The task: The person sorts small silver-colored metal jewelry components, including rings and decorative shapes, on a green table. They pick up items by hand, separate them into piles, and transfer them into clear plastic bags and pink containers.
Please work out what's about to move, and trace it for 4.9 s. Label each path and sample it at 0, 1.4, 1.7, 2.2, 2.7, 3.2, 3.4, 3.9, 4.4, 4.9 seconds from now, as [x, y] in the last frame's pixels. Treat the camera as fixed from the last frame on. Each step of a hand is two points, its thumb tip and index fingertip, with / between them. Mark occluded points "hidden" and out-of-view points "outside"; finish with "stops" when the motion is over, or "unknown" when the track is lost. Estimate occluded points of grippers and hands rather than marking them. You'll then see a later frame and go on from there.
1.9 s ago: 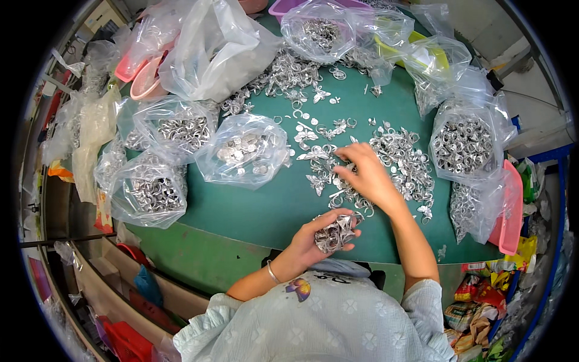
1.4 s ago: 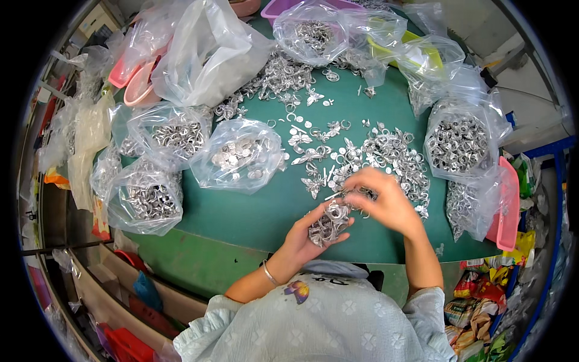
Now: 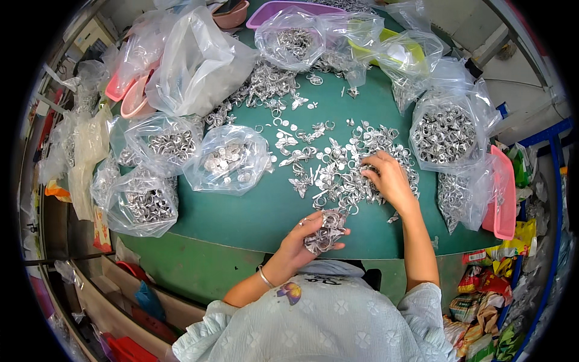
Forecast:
large clear bag of silver rings: [448, 131] [448, 131] [447, 132] [453, 115] [474, 113] [465, 111] [460, 109] [451, 114] stops
small clear bag of silver pieces: [291, 41] [291, 41] [291, 41] [291, 41] [291, 41] [291, 41] [291, 41] [291, 41] [299, 40] [281, 25]
left hand: [318, 218]/[337, 211] [464, 122]/[463, 119] [438, 136]/[446, 126] [423, 92]/[410, 102] [462, 64]/[450, 71] [437, 78]/[429, 91] [423, 96]/[419, 102] [313, 123]/[301, 100] [274, 90]/[261, 66] [287, 107]/[280, 74]
right hand: [367, 171]/[368, 161] [465, 163]/[474, 153] [457, 160]/[480, 158] [491, 137]/[484, 129] [509, 139]/[509, 131] [499, 143]/[498, 133] [495, 146]/[494, 136] [458, 126]/[475, 108] [284, 68]/[303, 65] [297, 0]/[286, 9]

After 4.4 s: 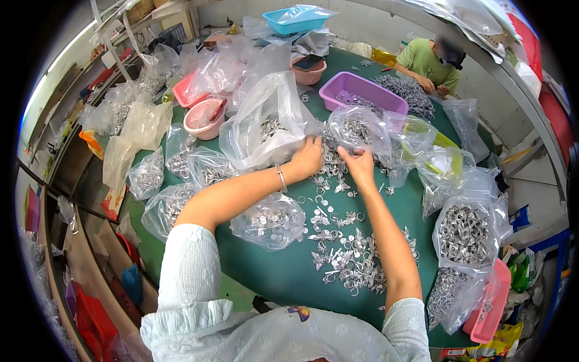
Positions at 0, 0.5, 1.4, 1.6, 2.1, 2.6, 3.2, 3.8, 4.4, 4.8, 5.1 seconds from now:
small clear bag of silver pieces: [358, 131] [348, 110] [357, 129] stops
small bunch of silver pieces: hidden hidden hidden hidden hidden hidden hidden [401, 248] [408, 243] [403, 254] [399, 262]
pile of loose silver jewelry pieces: [360, 258] [360, 258] [360, 258] [360, 258] [362, 254] [371, 252] [367, 254] [359, 257] [355, 258] [351, 258] [356, 258]
left hand: [323, 165]/[319, 138] [328, 184]/[332, 151] [331, 194]/[326, 159] [327, 199]/[324, 166] [332, 250]/[347, 229] [321, 282]/[342, 276] [314, 282]/[331, 276] [317, 285]/[325, 264] [305, 289]/[319, 284] [302, 282]/[312, 274] [321, 284]/[329, 269]
right hand: [338, 150]/[354, 149] [368, 87]/[356, 93] [339, 148]/[335, 151] [325, 165]/[325, 159] [350, 230]/[351, 220] [367, 292]/[370, 282] [406, 270]/[413, 266] [402, 244]/[405, 241] [412, 235]/[411, 240] [380, 244]/[385, 243] [404, 254]/[400, 252]

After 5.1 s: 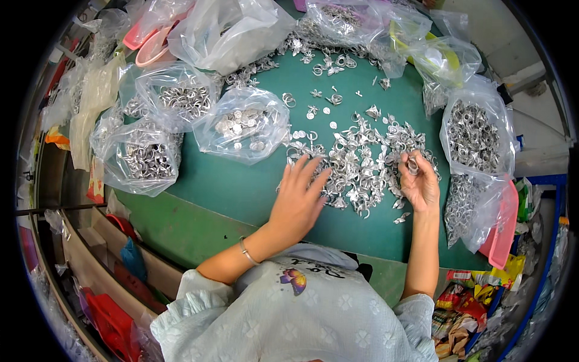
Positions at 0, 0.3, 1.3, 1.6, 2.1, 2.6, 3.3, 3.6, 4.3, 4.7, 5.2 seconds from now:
small bunch of silver pieces: [412, 165] [385, 177] [408, 178] [419, 185] [425, 218] [395, 217] hidden hidden hidden [429, 208] [429, 211]
left hand: [323, 199]/[330, 177] [334, 226]/[350, 212] [311, 212]/[326, 204] [323, 211]/[335, 202] [356, 221]/[369, 203] [328, 203]/[342, 192] [376, 200]/[394, 186] [395, 176]/[412, 166] [374, 188]/[388, 170] [342, 203]/[364, 200] [345, 136]/[352, 131]
right hand: [416, 154]/[411, 152] [370, 176]/[370, 168] [397, 178]/[401, 175] [407, 181]/[408, 188] [428, 202]/[422, 204] [385, 216]/[392, 208] [427, 189]/[433, 181] [410, 192]/[419, 179] [428, 173]/[436, 164] [423, 199]/[426, 201] [416, 197]/[416, 195]

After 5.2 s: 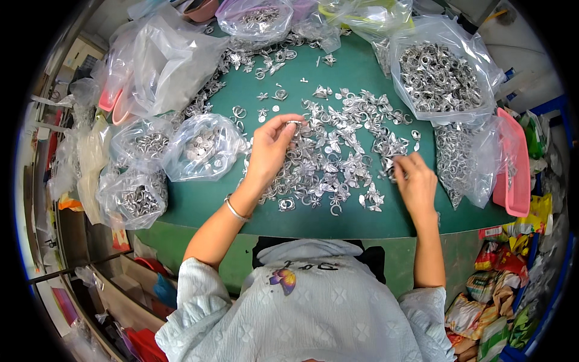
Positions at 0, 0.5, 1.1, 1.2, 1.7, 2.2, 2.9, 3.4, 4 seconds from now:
handful of silver rings: [298, 125] [295, 127] [295, 130] [301, 132] [329, 143] [331, 204] [292, 167] [265, 142] [303, 218]
small bunch of silver pieces: [417, 176] [417, 180] [423, 194] [443, 208] hidden hidden hidden hidden hidden
left hand: [296, 127]/[303, 119] [290, 120]/[298, 114] [294, 137]/[304, 118] [300, 135]/[307, 121] [323, 140]/[332, 124] [328, 201]/[340, 189] [297, 131]/[300, 116] [269, 119]/[274, 126] [297, 191]/[317, 196]
right hand: [398, 164]/[398, 162] [403, 170]/[399, 173] [435, 186]/[420, 170] [454, 199]/[445, 183] [502, 135]/[503, 130] [371, 188]/[369, 171] [373, 111]/[366, 114] [330, 84]/[328, 80] [310, 186]/[307, 179]

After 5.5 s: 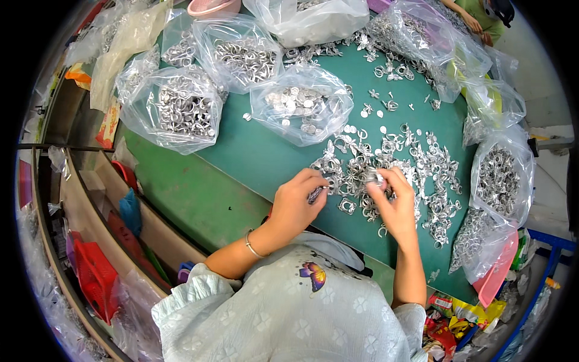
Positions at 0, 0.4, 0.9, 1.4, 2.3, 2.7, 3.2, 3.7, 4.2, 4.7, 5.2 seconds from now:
handful of silver rings: [315, 194] [325, 231] [326, 237] [323, 239] [330, 224] [330, 235] [330, 248] [332, 236] [344, 218] [359, 207] [441, 186]
left hand: [326, 190]/[327, 178] [325, 208]/[347, 218] [326, 213]/[345, 225] [333, 216]/[350, 235] [330, 203]/[356, 204] [329, 211]/[361, 224] [336, 232]/[351, 242] [334, 209]/[352, 223] [339, 191]/[360, 196] [357, 180]/[379, 185] [452, 166]/[456, 174]
right hand: [369, 186]/[374, 176] [339, 239]/[341, 210] [370, 200]/[375, 201] [341, 231]/[341, 224] [378, 195]/[376, 197] [359, 229]/[361, 216] [403, 178]/[404, 172] [365, 208]/[372, 190] [392, 161]/[396, 161] [383, 221]/[396, 202] [424, 229]/[418, 222]

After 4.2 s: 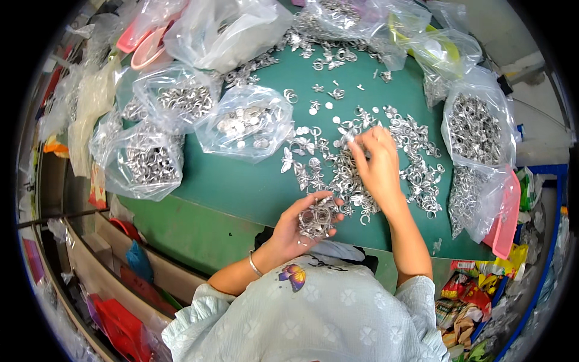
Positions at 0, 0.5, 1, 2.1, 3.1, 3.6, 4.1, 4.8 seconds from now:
handful of silver rings: [318, 218] [331, 204] [409, 158] hidden hidden hidden hidden hidden
pile of loose silver jewelry pieces: [366, 163] [371, 158] [371, 158] [377, 160] [384, 156] stops
small tangle of silver rings: hidden hidden hidden hidden [430, 200] [409, 178] [407, 179] [405, 195]
left hand: [306, 194]/[329, 193] [320, 178]/[345, 177] [414, 134]/[423, 140] [378, 208]/[396, 195] [405, 161]/[409, 166] [401, 171]/[407, 173] [394, 172]/[401, 174] [396, 190]/[400, 183]
right hand: [351, 148]/[356, 148] [356, 211]/[362, 189] [409, 205]/[401, 200] [428, 205]/[435, 197] [438, 195]/[433, 198] [409, 183]/[405, 176] [412, 186]/[410, 181] [417, 198]/[416, 196]

